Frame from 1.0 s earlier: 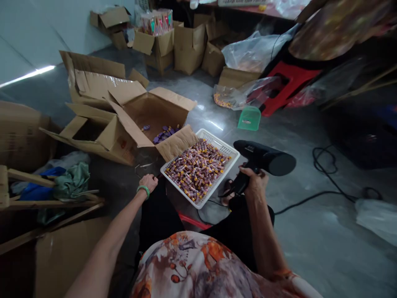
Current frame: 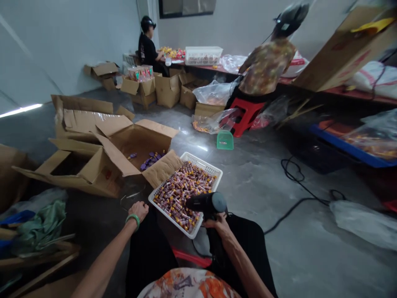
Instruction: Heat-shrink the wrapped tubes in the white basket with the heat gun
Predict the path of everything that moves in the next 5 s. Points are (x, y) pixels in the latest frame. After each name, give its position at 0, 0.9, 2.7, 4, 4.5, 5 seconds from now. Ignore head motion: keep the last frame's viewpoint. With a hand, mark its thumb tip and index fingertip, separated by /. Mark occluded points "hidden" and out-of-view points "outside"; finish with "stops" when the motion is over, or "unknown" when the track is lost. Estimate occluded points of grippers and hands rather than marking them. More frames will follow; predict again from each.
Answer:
black heat gun: (208, 204) (250, 191) (225, 199) (223, 163) (221, 164) (222, 167)
pile of wrapped purple tubes with yellow caps: (183, 194) (183, 194) (183, 194) (190, 179) (189, 180) (193, 181)
left hand: (145, 204)/(144, 208) (142, 207)/(142, 211) (139, 209)/(138, 212) (179, 176)/(176, 177) (204, 183)/(202, 181) (185, 181)/(183, 179)
right hand: (206, 219)/(207, 217) (231, 201)/(234, 197) (212, 209)/(217, 207) (216, 168)/(219, 170) (214, 169)/(216, 169) (216, 173)/(217, 173)

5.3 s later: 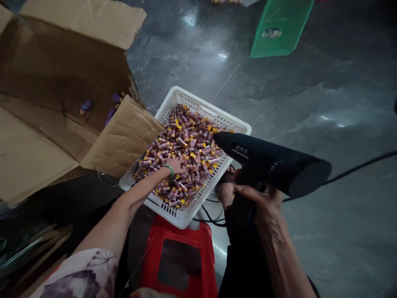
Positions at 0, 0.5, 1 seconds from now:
black heat gun: (268, 164) (280, 163) (267, 167)
pile of wrapped purple tubes with yellow caps: (182, 155) (181, 152) (191, 156)
left hand: (188, 167)/(184, 155) (208, 155)/(204, 151) (185, 164)/(181, 159)
right hand: (236, 183)/(244, 171) (245, 181)/(253, 169) (243, 191)/(245, 180)

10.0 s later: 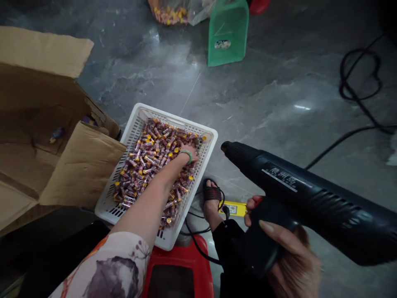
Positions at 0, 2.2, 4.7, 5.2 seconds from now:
black heat gun: (301, 197) (258, 213) (216, 193) (222, 190)
pile of wrapped purple tubes with yellow caps: hidden (159, 181) (155, 174) (161, 172)
right hand: (261, 218)/(260, 201) (218, 240)/(227, 219) (188, 220)/(198, 197) (193, 219)/(201, 200)

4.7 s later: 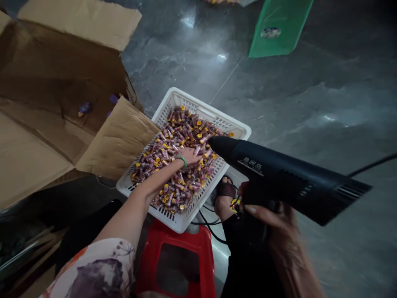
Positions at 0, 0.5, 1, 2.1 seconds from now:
black heat gun: (282, 180) (285, 179) (288, 174) (256, 187)
pile of wrapped purple tubes with yellow caps: (178, 160) (182, 159) (183, 157) (173, 176)
left hand: (203, 157)/(195, 154) (177, 132)/(174, 125) (197, 131)/(189, 131) (145, 198)/(149, 185)
right hand: (245, 201)/(250, 183) (248, 202)/(250, 187) (262, 191)/(255, 184) (222, 216)/(231, 190)

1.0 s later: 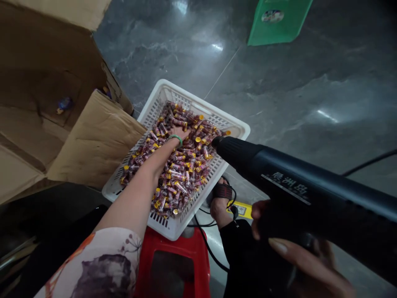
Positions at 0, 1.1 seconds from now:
black heat gun: (307, 197) (267, 224)
pile of wrapped purple tubes with yellow caps: (176, 159) (162, 184)
left hand: (190, 129)/(182, 129) (130, 211)/(136, 195)
right hand: (272, 221)/(260, 203) (218, 261)/(231, 218)

